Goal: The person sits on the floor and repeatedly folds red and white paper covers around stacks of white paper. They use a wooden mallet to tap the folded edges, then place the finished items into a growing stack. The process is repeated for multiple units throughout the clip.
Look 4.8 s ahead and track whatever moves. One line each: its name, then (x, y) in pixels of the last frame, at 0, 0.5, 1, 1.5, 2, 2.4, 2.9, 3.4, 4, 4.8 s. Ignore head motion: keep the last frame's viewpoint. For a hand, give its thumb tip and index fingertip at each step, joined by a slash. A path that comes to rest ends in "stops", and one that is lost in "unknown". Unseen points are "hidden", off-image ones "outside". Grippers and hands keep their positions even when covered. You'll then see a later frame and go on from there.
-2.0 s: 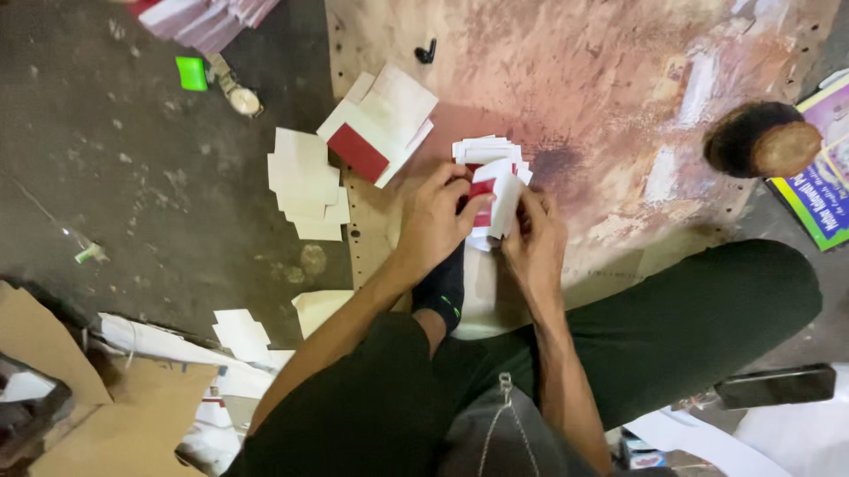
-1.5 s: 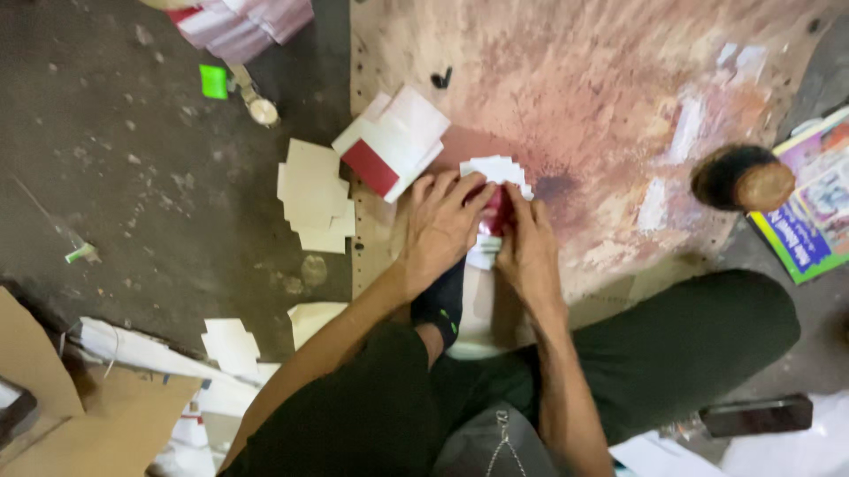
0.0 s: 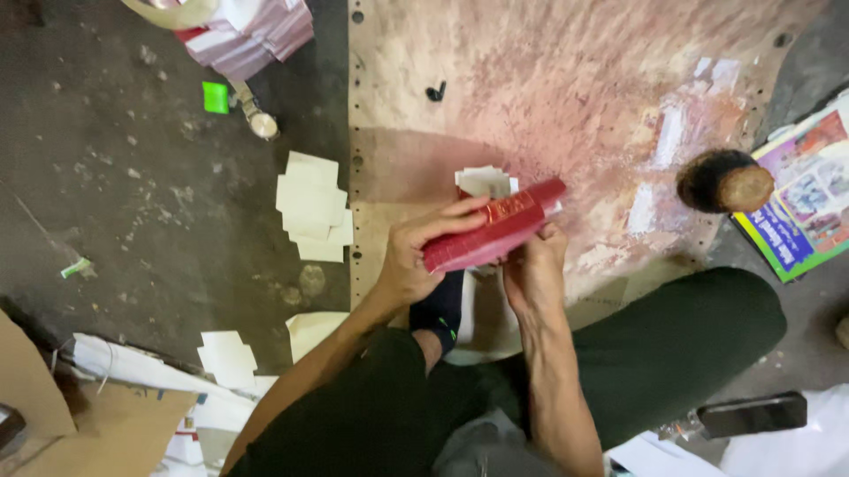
stack of folded red and white paper covers: (483, 183) (496, 196) (503, 204) (508, 208) (490, 239) (490, 239) (491, 194) (502, 196) (511, 218) (522, 201)
bunch of flat white and red paper covers: (494, 228) (472, 215) (456, 201) (460, 179) (463, 181) (481, 241) (465, 245) (476, 238) (470, 208) (444, 177)
left hand: (466, 240)/(473, 208) (441, 242)/(455, 206) (438, 224)/(436, 202) (444, 215)/(441, 189) (421, 212)/(412, 184) (436, 231)/(439, 212) (444, 242)/(443, 219) (456, 255)/(450, 231) (453, 227)/(446, 201) (447, 210)/(447, 191)
right hand: (502, 218)/(505, 215) (484, 224)/(506, 203) (498, 247)/(498, 243) (503, 237)/(506, 222) (510, 225)/(522, 209) (505, 250)/(512, 228) (500, 262)/(506, 238) (506, 255)/(508, 241) (498, 238)/(510, 224) (496, 250)/(510, 225)

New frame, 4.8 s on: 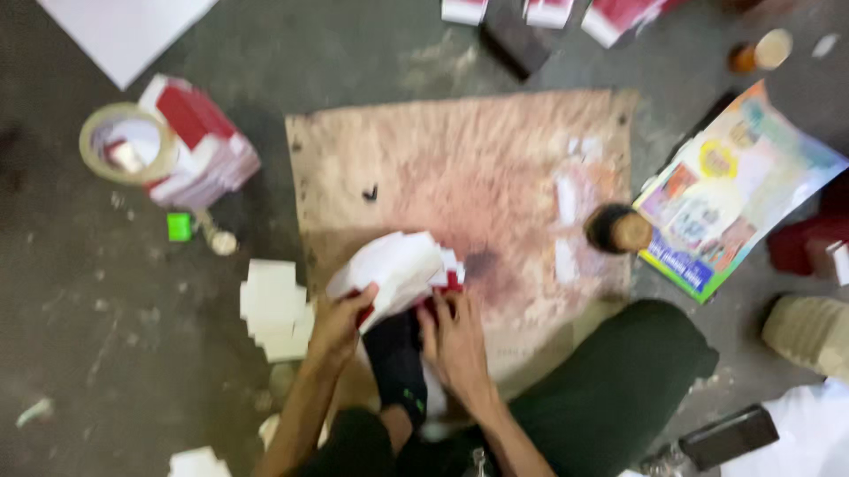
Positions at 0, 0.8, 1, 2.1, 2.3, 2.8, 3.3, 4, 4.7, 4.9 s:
stack of folded red and white paper covers: (448, 276) (442, 289) (442, 289) (435, 289) (452, 291) (436, 282) (436, 282) (436, 281) (443, 299) (443, 292)
bunch of flat white and red paper covers: (389, 272) (390, 285) (390, 278) (411, 322) (402, 297) (396, 275) (402, 288) (390, 274) (404, 301) (414, 318)
left hand: (397, 299)/(396, 283) (395, 318)/(389, 303) (398, 313)/(389, 295) (400, 314)/(393, 300) (395, 317)/(390, 306) (377, 304)/(365, 300) (397, 311)/(392, 310) (407, 327)/(390, 308) (396, 305)/(384, 291) (390, 304)/(380, 291)
right hand: (437, 320)/(444, 297) (435, 335)/(441, 317) (443, 333)/(447, 314) (438, 333)/(444, 317) (437, 339)/(447, 320) (464, 399)/(452, 375) (441, 330)/(440, 305) stops

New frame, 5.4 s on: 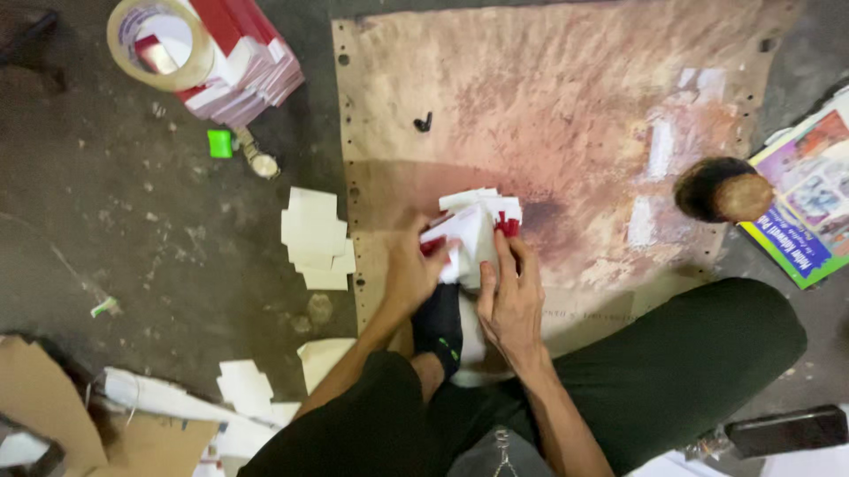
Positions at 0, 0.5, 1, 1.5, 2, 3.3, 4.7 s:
bunch of flat white and red paper covers: (458, 241) (460, 240) (457, 231) (415, 213) (464, 226) (438, 220) (428, 190)
left hand: (433, 215)/(426, 200) (433, 222)/(427, 206) (448, 213)/(434, 203) (412, 213)/(398, 215) (437, 221)/(427, 215) (425, 223)/(398, 211) (440, 216)/(438, 202)
right hand: (484, 253)/(491, 229) (478, 254)/(489, 227) (486, 235)/(499, 218) (492, 213)/(502, 185) (483, 250)/(486, 234) (479, 261)/(487, 230) (480, 254)/(494, 230)

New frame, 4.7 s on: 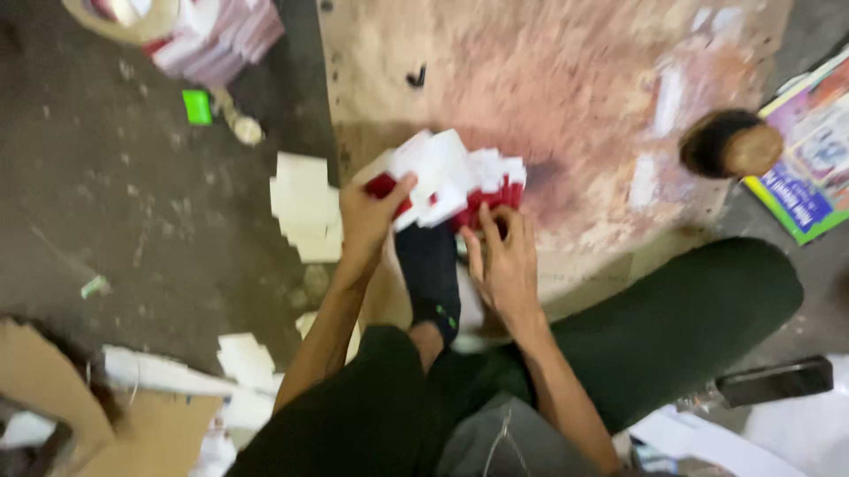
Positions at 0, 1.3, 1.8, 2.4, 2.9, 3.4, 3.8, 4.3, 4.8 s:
stack of folded red and white paper covers: (494, 196) (487, 202) (471, 201) (463, 204) (469, 199) (514, 184) (498, 186) (476, 200) (485, 203)
bunch of flat white and red paper covers: (419, 179) (431, 194) hidden hidden hidden hidden hidden hidden hidden
black earbud: (417, 78) (417, 78) (417, 78) (417, 78) (417, 78) (417, 78) (385, 114) (386, 136) hidden
left hand: (433, 204)/(431, 191) (442, 208)/(433, 199) (458, 218)/(456, 189) (470, 245)/(466, 198) (462, 227)/(467, 163) (413, 115)/(398, 83) (395, 121)/(393, 109) (392, 153)/(385, 135) (291, 324)/(278, 297)
right hand: (474, 241)/(487, 216) (472, 245)/(478, 229) (485, 233)/(479, 197) (493, 197)/(523, 163) (491, 233)/(517, 197) (495, 226)/(538, 171) (497, 215)/(526, 161) (476, 213)/(498, 162) (488, 224)/(509, 175)

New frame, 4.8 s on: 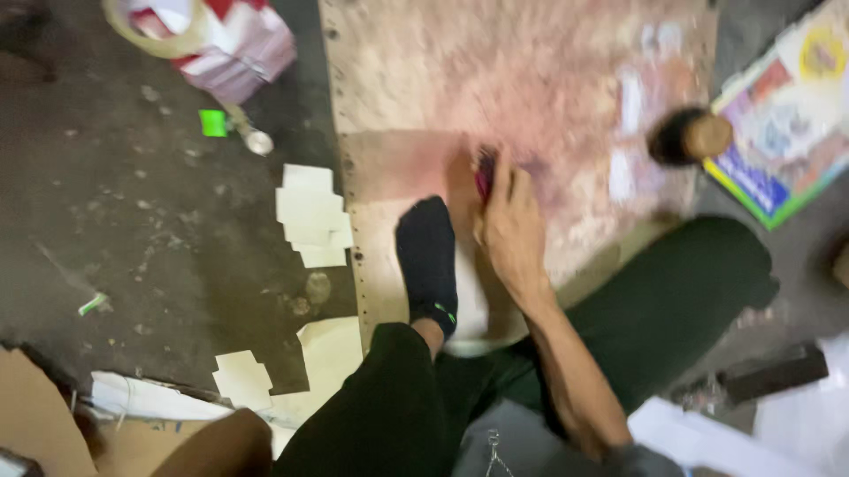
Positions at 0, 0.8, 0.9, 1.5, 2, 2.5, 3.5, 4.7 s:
stack of folded red and white paper covers: (487, 176) (479, 161) (494, 157) (486, 199) (492, 170) (485, 172) (477, 172) (463, 160)
left hand: (305, 278)/(293, 255) (448, 186)/(453, 178) (469, 184)/(475, 179) (472, 200)/(472, 179) (494, 216)/(489, 132) (494, 218)/(480, 135) (462, 202)/(459, 161) (459, 187)/(449, 156)
right hand: (489, 200)/(509, 149) (480, 163)/(525, 106) (483, 161)/(525, 114) (531, 156)/(529, 131) (553, 175)/(529, 132) (524, 241)/(524, 146) (526, 143)/(550, 114) (483, 196)/(525, 136)

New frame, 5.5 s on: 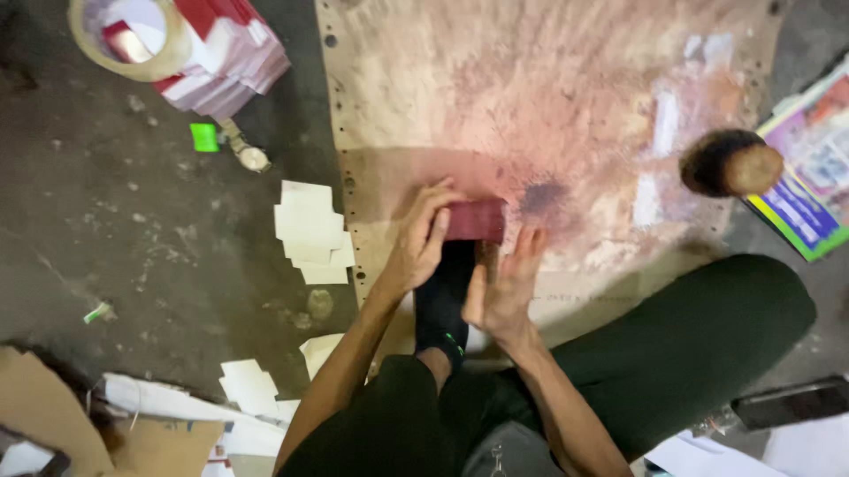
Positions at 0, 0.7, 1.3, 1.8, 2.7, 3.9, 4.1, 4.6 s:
stack of folded red and white paper covers: (471, 220) (467, 217) (469, 209) (479, 190) (483, 224) (497, 145) (497, 125) (512, 112)
left hand: (448, 189)/(451, 167) (456, 195)/(461, 188) (465, 221)/(466, 195) (450, 206)/(458, 179) (466, 216)/(477, 198) (463, 181)/(466, 147) (452, 163)/(462, 122) (449, 143)/(474, 109)
right hand: (476, 212)/(493, 166) (473, 234)/(489, 195) (486, 229)/(492, 183) (479, 232)/(522, 184) (484, 219)/(499, 186) (527, 177)/(563, 142) (489, 165)/(502, 114) (559, 106)/(603, 48)

